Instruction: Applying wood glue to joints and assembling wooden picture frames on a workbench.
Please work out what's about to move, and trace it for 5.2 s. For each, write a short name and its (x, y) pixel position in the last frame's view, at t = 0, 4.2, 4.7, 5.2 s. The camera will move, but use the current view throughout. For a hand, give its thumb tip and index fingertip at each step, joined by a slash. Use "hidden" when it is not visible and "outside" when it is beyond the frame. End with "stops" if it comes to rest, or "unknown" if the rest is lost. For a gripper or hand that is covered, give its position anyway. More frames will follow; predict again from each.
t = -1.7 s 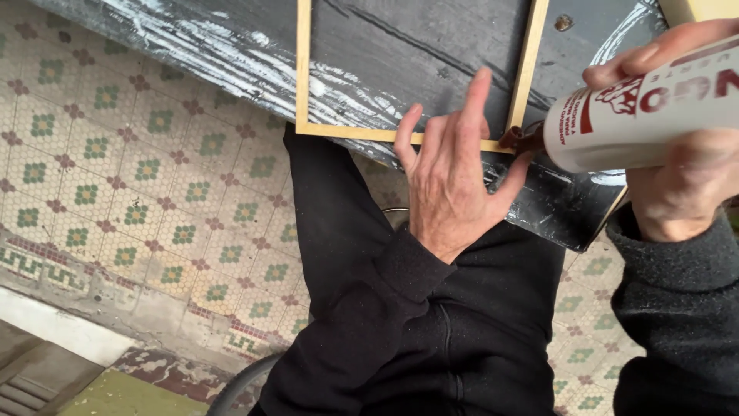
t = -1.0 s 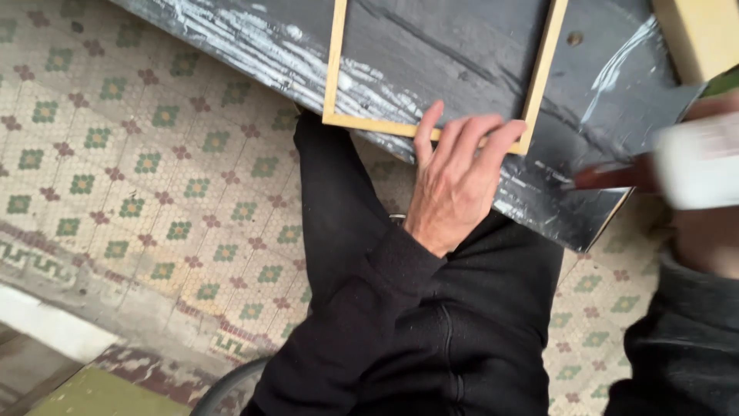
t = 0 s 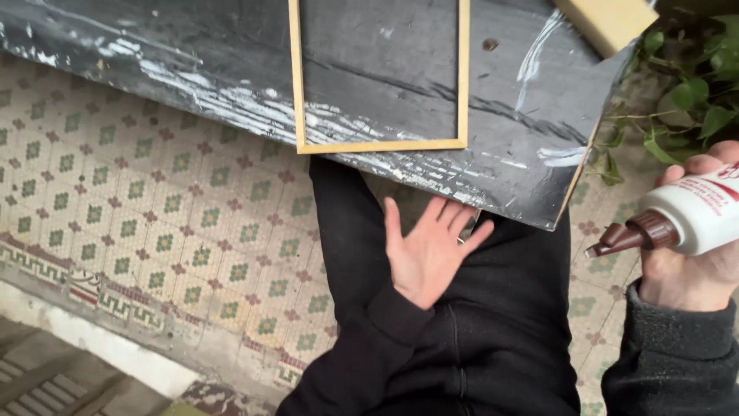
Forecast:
light wooden picture frame: (380, 58) (138, 339) (144, 335) (241, 287)
white glue bottle with brown nozzle: (695, 214) outside hidden hidden
left hand: (379, 198)/(463, 180) (351, 252)/(331, 246) (308, 261)/(302, 255) (345, 271)/(309, 249)
right hand: outside/(719, 182) outside unknown

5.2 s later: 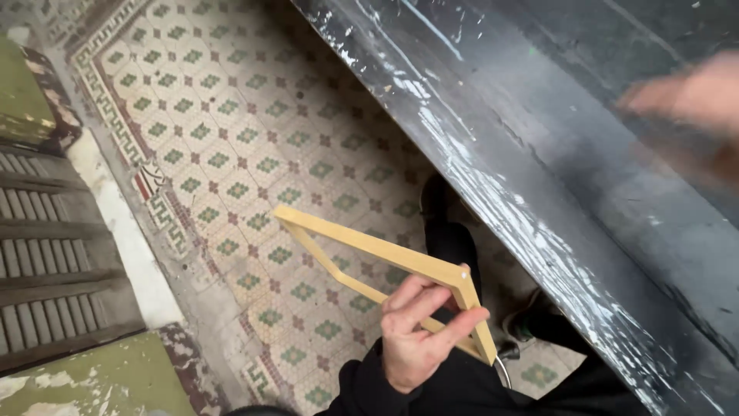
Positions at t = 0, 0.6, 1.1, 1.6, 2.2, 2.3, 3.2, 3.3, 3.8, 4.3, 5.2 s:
light wooden picture frame: (379, 268) (443, 291) (458, 298) (458, 301) (460, 298) (459, 300) (466, 300) (462, 301) (477, 300) (472, 293) (471, 298)
left hand: (479, 311)/(462, 275) (566, 406)/(571, 370) outside/(604, 373) outside/(608, 381) outside/(613, 389) outside/(615, 391) outside/(624, 394) outside/(621, 396) outside/(623, 391) outside/(620, 406) outside/(593, 390)

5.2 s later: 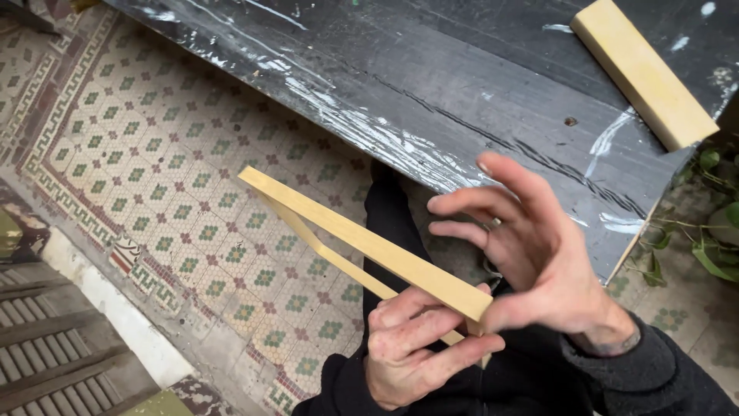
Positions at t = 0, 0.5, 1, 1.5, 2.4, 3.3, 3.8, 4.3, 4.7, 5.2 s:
light wooden picture frame: (367, 251) (304, 252) (328, 277) (319, 311) (331, 314) (340, 316) (348, 314) (354, 312) (352, 312) (348, 307)
left hand: (494, 343)/(478, 296) (478, 281)/(470, 236) (406, 312)/(402, 308) (382, 368)/(354, 260) (442, 335)/(426, 299) (443, 356)/(433, 313) (450, 362)/(441, 313) (460, 365)/(449, 319) (455, 359)/(443, 315) (451, 355)/(439, 311)
right hand: (486, 319)/(493, 158) (376, 300)/(378, 174) (416, 286)/(474, 208) (434, 305)/(508, 232) (549, 414)/(555, 280) outside/(509, 304) outside/(506, 350) outside/(518, 345) outside/(535, 334) outside/(517, 372)

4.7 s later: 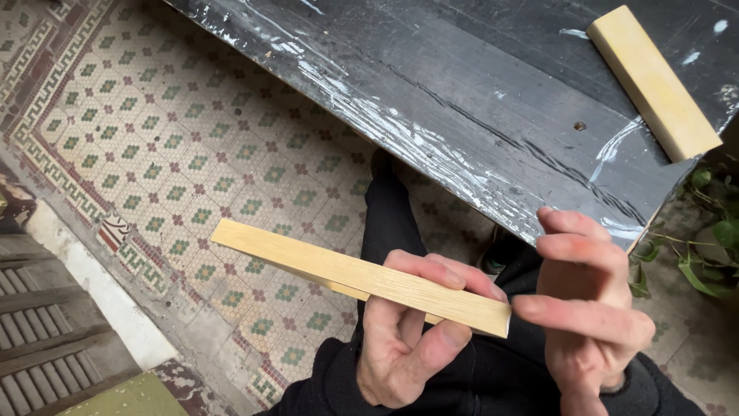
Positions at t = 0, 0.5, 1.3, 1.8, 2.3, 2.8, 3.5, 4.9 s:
light wooden picture frame: (361, 277) (358, 273) (384, 249) (375, 239) (380, 234) (376, 232) (369, 240) (315, 251)
left hand: (463, 326)/(453, 284) (459, 322)/(448, 280) (424, 275)/(436, 238) (440, 277)/(440, 236) (442, 270)/(444, 235) (441, 277)/(443, 238) (435, 283)/(435, 243) (428, 298)/(416, 221)
right hand: outside/(543, 307) outside/(522, 348) (511, 345)/(481, 266) (562, 387)/(505, 260) (557, 379)/(505, 302) (534, 378)/(503, 259) (547, 390)/(483, 267) (453, 284)/(534, 213)

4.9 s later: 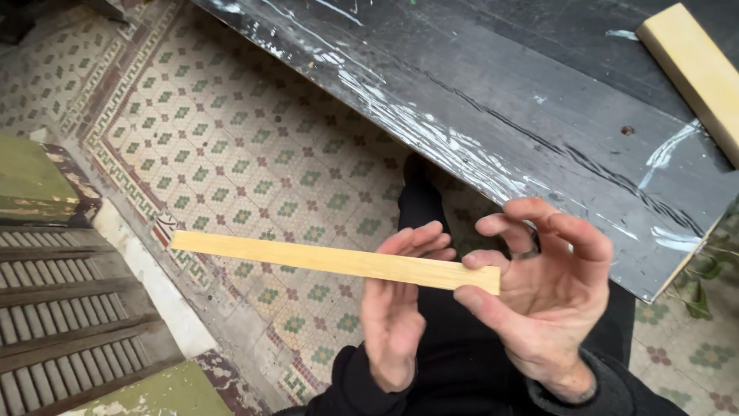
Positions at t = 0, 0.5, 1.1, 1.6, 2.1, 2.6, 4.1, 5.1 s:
light wooden picture frame: (337, 261) (297, 276) (311, 266) (320, 258) (327, 251) (323, 253) (338, 251) (362, 307)
left hand: (447, 309)/(435, 232) (427, 303)/(420, 259) (430, 303)/(427, 255) (440, 303)/(436, 266) (442, 303)/(443, 259) (440, 302)/(441, 259) (439, 298)/(442, 257) (489, 285)/(489, 275)
right hand: (472, 295)/(554, 225) (558, 353)/(522, 270) (544, 382)/(531, 287) (590, 404)/(531, 284) outside/(542, 353) outside/(545, 329) (602, 412)/(538, 296) (451, 311)/(523, 198)

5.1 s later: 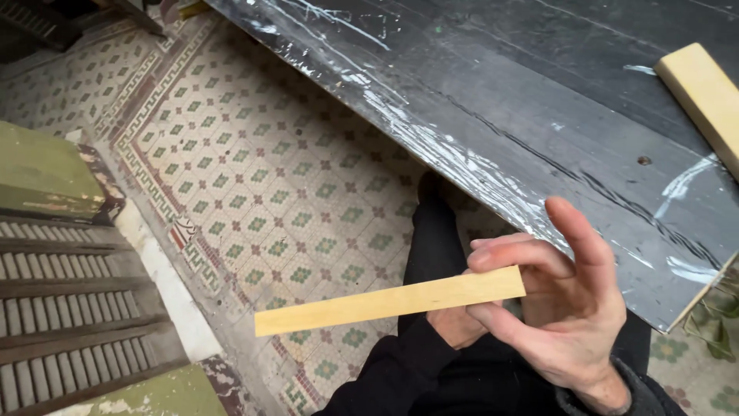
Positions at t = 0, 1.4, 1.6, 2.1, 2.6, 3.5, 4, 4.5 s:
light wooden picture frame: (390, 302) (434, 256) (421, 256) (395, 248) (415, 272) (401, 252) (405, 250) (401, 243)
left hand: (515, 295)/(516, 286) (533, 342)/(535, 339) (525, 328)/(529, 319) (503, 308)/(509, 274) (530, 321)/(533, 273) (513, 313)/(530, 282) (514, 315)/(530, 289) (512, 314)/(527, 282)
right hand: (483, 305)/(562, 198) (490, 269)/(484, 158) (556, 280)/(529, 201) (717, 336)/(548, 174) (616, 339)/(501, 185) (571, 414)/(578, 302) (591, 406)/(582, 290) outside/(544, 315)

